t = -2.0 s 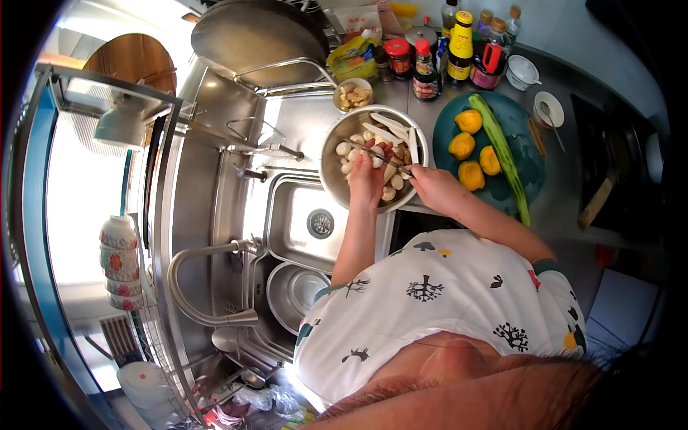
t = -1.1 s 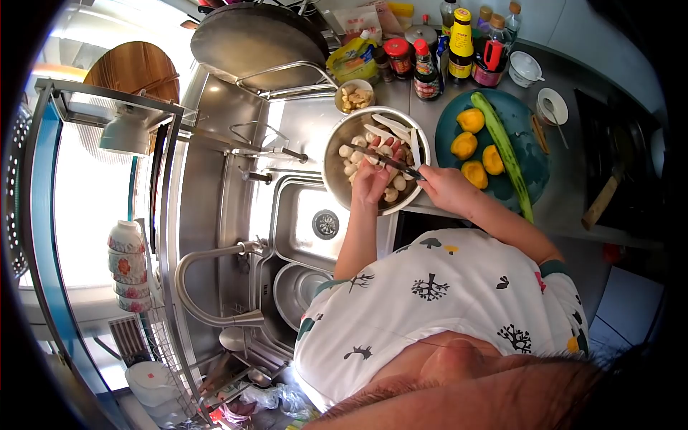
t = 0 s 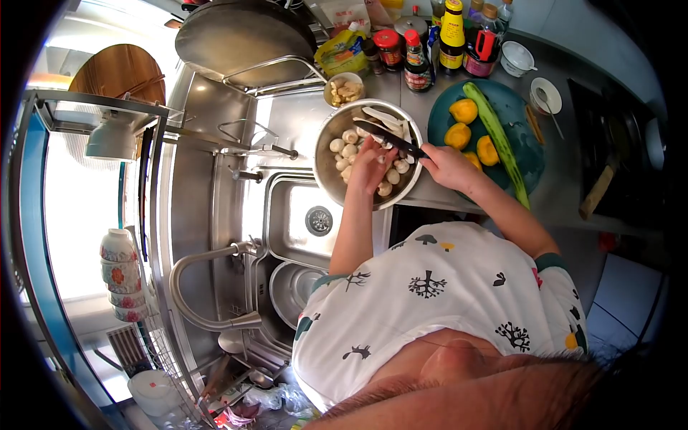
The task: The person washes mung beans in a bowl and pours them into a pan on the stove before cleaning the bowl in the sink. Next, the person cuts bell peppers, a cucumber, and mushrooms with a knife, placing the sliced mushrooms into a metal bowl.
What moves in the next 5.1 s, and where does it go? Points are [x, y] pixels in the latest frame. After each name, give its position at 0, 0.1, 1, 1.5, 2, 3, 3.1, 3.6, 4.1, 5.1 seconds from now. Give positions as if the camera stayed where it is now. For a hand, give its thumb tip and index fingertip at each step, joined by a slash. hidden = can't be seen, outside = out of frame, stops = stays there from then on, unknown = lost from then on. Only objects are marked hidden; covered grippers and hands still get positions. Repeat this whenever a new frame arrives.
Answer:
black kitchen knife: [398, 142] [398, 141] [416, 134] [430, 138] [433, 143] [421, 154] [414, 153] [523, 167] [521, 161] [497, 192]
small white mushroom: hidden hidden hidden hidden hidden [363, 153] [370, 151] [463, 190] [468, 178] [468, 177]
left hand: [382, 154]/[382, 129] [389, 149]/[387, 128] [383, 157]/[378, 139] [356, 166]/[358, 148] [347, 141]/[351, 127] [369, 164]/[362, 149] [378, 163]/[372, 143] [467, 201]/[466, 183] [472, 188]/[470, 170] [466, 189]/[461, 178]
right hand: [422, 161]/[425, 156] [423, 161]/[426, 154] [435, 161]/[439, 153] [449, 167]/[452, 155] [453, 173]/[456, 162] [446, 182]/[450, 174] [446, 185]/[450, 178] [525, 199]/[529, 194] [518, 185]/[529, 162] [518, 212]/[518, 207]

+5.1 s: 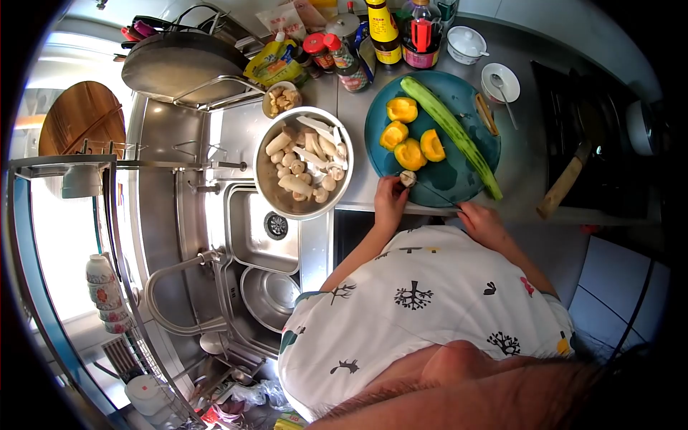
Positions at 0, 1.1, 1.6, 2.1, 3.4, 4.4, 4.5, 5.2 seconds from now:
black kitchen knife: [436, 195] [439, 203] [432, 196] [436, 167] [437, 166] [440, 193] stops
left hand: [406, 190]/[399, 180] [409, 202]/[409, 193] [408, 202]/[413, 193] [413, 184]/[403, 165] [325, 181]/[319, 168] [409, 183]/[407, 175] [409, 183]/[406, 175] [409, 188]/[407, 184]
right hand: [461, 215]/[461, 209] [455, 217]/[462, 214] [449, 210]/[454, 209] [458, 199]/[462, 195] [452, 194]/[457, 191] [461, 214]/[467, 210] [459, 212]/[464, 209] [453, 212]/[460, 210]

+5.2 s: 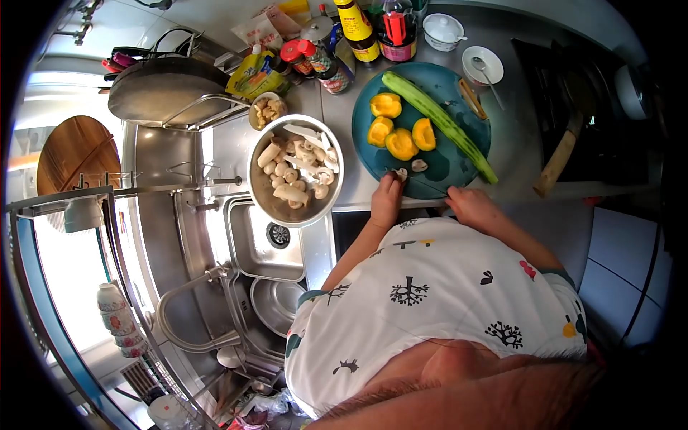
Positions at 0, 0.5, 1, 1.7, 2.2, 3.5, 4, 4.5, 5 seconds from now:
black kitchen knife: [428, 186] [414, 182] [457, 168] [465, 190] [462, 188] [446, 167] [463, 185] [458, 187] [458, 182]
small white mushroom: [400, 174] [393, 169] [424, 157] [436, 170] [439, 174] hidden hidden hidden hidden
left hand: [402, 183]/[399, 179] [401, 188]/[399, 179] [423, 170]/[424, 159] [436, 182]/[435, 179] [434, 183]/[432, 178] [310, 186]/[300, 178] [432, 178]/[424, 166] [434, 178]/[431, 173] [426, 184]/[430, 173]
right hand: [448, 202]/[455, 199] [429, 193]/[435, 189] [476, 191]/[481, 189] [485, 212]/[492, 209] [481, 207]/[487, 205] [466, 194]/[472, 192] [483, 210]/[490, 208] [481, 215]/[488, 211] [478, 205]/[485, 205]

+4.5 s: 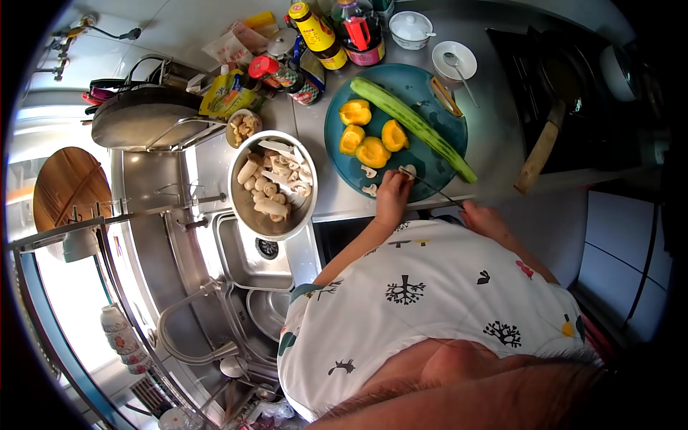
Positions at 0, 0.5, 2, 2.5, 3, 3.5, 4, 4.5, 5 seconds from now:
black kitchen knife: [434, 189] [434, 185] [450, 191] [447, 192] [462, 175] [459, 166] [445, 168] [448, 173] [434, 160]
small white mushroom: [406, 172] [402, 176] [422, 166] [425, 168] [410, 175] [390, 183] [390, 183] hidden hidden
left hand: [409, 182]/[405, 178] [401, 189]/[404, 179] [419, 172]/[418, 171] [416, 175]/[418, 173] [429, 177]/[437, 162] [323, 176]/[325, 162] [389, 192]/[363, 169] [395, 179]/[389, 172] [298, 186]/[293, 187]
right hand: [461, 216]/[467, 211] [456, 206]/[464, 206] [469, 222]/[475, 220] [458, 213]/[464, 211] [478, 206]/[483, 206] [472, 197]/[478, 197] [461, 195]/[468, 194] [466, 202]/[471, 200] [454, 188]/[458, 186]

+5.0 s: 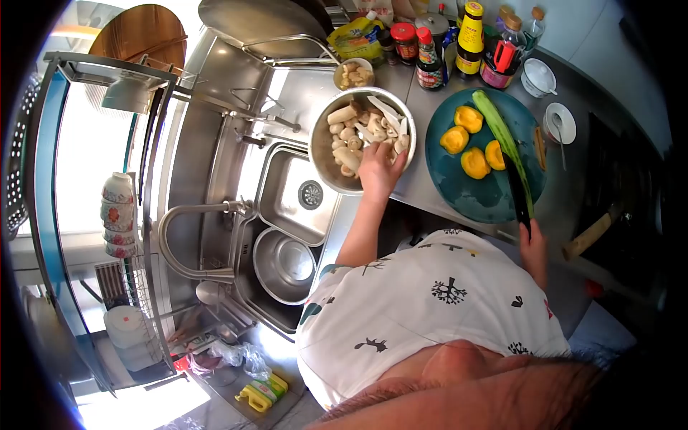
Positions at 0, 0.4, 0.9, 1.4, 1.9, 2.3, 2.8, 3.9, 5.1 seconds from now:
black kitchen knife: [517, 193] [504, 193] [498, 194] [488, 195] [491, 194] [501, 197] [494, 215] [475, 205] [493, 187]
left hand: [397, 152]/[393, 150] [371, 151]/[373, 149] [378, 147]/[377, 136] [377, 145]/[375, 128] [399, 164]/[387, 155] [390, 155]/[383, 143] [466, 194]/[464, 186] [460, 194]/[455, 185] [364, 159]/[374, 142]
right hand: [522, 226]/[524, 226] [509, 225]/[513, 225] [502, 228]/[505, 229] [493, 227]/[497, 229] [496, 227]/[501, 228] [505, 230]/[510, 231] [505, 244]/[512, 242] [483, 222]/[491, 222] [500, 220]/[506, 221]

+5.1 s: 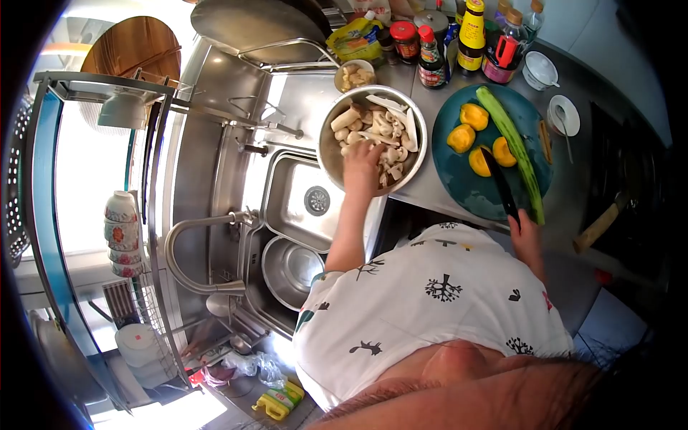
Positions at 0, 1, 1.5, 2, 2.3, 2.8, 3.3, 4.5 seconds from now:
black kitchen knife: [502, 185] [493, 191] [498, 190] [496, 209] [494, 211] [481, 195] [503, 188] [495, 206]
long king oyster mushroom: hidden [357, 112] [369, 119] stops
left hand: [371, 163]/[381, 145] [360, 135]/[350, 122] [383, 161]/[379, 155] [464, 188]/[464, 180] [466, 191]/[465, 185] [462, 192]/[462, 185] [469, 193]/[473, 180] [467, 188]/[464, 180]
right hand: [511, 217]/[517, 218] [501, 222]/[506, 223] [509, 222]/[515, 223] [509, 237]/[515, 235] [507, 239]/[514, 238] [492, 217]/[498, 217] [512, 219]/[516, 220] [505, 234]/[512, 231]

